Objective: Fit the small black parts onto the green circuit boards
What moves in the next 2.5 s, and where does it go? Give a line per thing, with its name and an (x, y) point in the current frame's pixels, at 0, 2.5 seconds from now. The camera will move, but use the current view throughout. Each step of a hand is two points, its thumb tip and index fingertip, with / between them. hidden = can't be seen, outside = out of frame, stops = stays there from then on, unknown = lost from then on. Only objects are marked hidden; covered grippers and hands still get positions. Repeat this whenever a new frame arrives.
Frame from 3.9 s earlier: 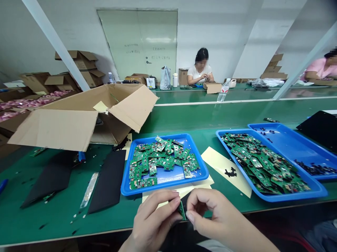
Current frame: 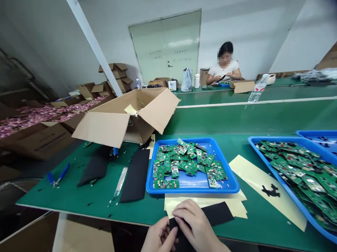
black foam strip: (201, 219) (199, 211)
right hand: (177, 217)/(171, 219) (290, 215)/(290, 208)

